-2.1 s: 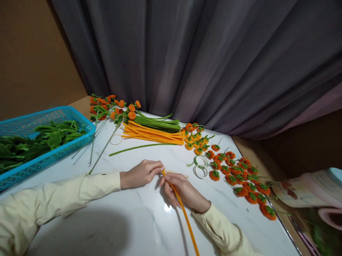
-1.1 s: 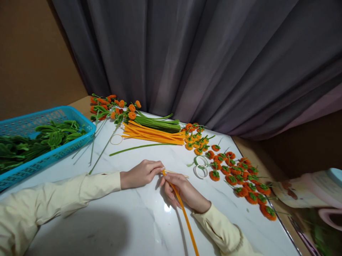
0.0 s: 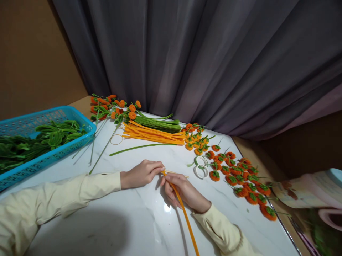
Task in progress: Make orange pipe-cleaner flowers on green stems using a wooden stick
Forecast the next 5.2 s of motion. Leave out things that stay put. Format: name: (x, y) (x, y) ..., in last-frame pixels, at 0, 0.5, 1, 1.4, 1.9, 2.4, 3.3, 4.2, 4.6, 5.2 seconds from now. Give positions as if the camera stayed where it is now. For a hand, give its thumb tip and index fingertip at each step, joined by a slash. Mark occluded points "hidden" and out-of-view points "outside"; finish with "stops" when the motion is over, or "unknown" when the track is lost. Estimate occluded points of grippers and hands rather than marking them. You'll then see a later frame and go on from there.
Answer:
orange pipe cleaner: (182, 204) (182, 204) (182, 204) (182, 204) (182, 204) (182, 204) (166, 151) (187, 170) (190, 174) (191, 168)
wooden stick: (172, 174) (172, 173) (172, 174) (172, 174) (172, 174) (171, 173) (164, 174) (165, 176) (165, 177) (166, 181)
right hand: (166, 174)/(163, 185) (166, 174)/(162, 185) (166, 174)/(163, 185) (166, 174)/(162, 185) (166, 173)/(162, 184) (168, 174)/(159, 183) (170, 173)/(159, 173) (163, 180)/(161, 174) (171, 181)/(165, 184) (168, 178)/(167, 185)

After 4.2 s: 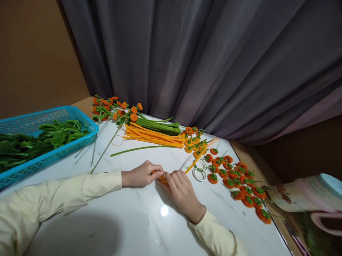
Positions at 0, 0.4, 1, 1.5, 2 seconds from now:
orange pipe cleaner: (186, 172) (190, 175) (190, 170) (193, 174) (205, 208)
left hand: (163, 173)/(162, 179) (164, 174)/(162, 180) (164, 179)/(164, 183) (158, 193)/(156, 197) (159, 234)/(161, 231)
right hand: (163, 181)/(161, 175) (171, 183)/(165, 185) (168, 179)/(167, 186) (163, 196)/(165, 205) (171, 233)/(172, 244)

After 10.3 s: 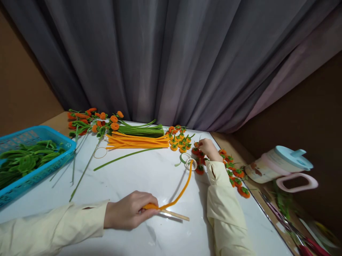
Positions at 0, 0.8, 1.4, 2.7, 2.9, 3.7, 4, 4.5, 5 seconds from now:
orange pipe cleaner: (175, 201) (175, 202) (170, 197) (167, 200) (168, 199) (168, 199) (170, 197) (171, 197) (175, 212)
wooden stick: (170, 213) (170, 213) (168, 204) (165, 205) (165, 205) (165, 206) (164, 207) (165, 207) (166, 227)
orange flower head with green base: hidden hidden (151, 175) (146, 186) (147, 185) (152, 184) (200, 149) hidden hidden
thin whitish tape roll: (191, 164) (191, 164) (191, 164) (191, 164) (191, 164) (191, 164) (191, 164) (190, 161) (191, 153)
left hand: (156, 212)/(156, 210) (156, 211)/(156, 210) (157, 202)/(156, 203) (155, 204)/(157, 204) (155, 203)/(156, 204) (156, 204)/(156, 205) (156, 204)/(156, 207) (156, 204)/(156, 207) (153, 223)/(155, 225)

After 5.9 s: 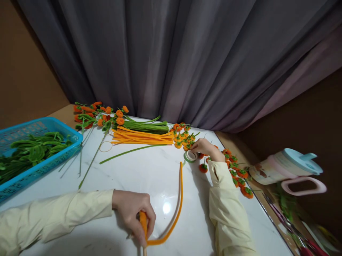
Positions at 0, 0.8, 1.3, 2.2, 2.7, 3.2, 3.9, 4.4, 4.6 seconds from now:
orange pipe cleaner: (172, 228) (172, 226) (172, 226) (172, 225) (171, 224) (173, 194) (166, 175) (167, 181) (167, 180)
wooden stick: (145, 245) (148, 244) (148, 244) (148, 245) (148, 245) (168, 214) (164, 163) stops
thin green tape roll: (190, 157) (190, 159) (190, 158) (190, 160) (191, 154) (191, 150) stops
thin whitish tape roll: (192, 154) (192, 156) (191, 156) (190, 157) hidden hidden (190, 147) stops
left hand: outside/(145, 242) (148, 249)/(147, 238) (149, 248)/(147, 238) (146, 253)/(147, 239) (148, 249)/(147, 238) (158, 200)/(155, 199) (154, 162)/(151, 167) (152, 167)/(156, 164) (151, 166)/(156, 167)
right hand: (193, 152)/(190, 152) (195, 153)/(191, 153) (192, 153)/(191, 153) (187, 160)/(188, 155) (190, 156)/(190, 150) unknown

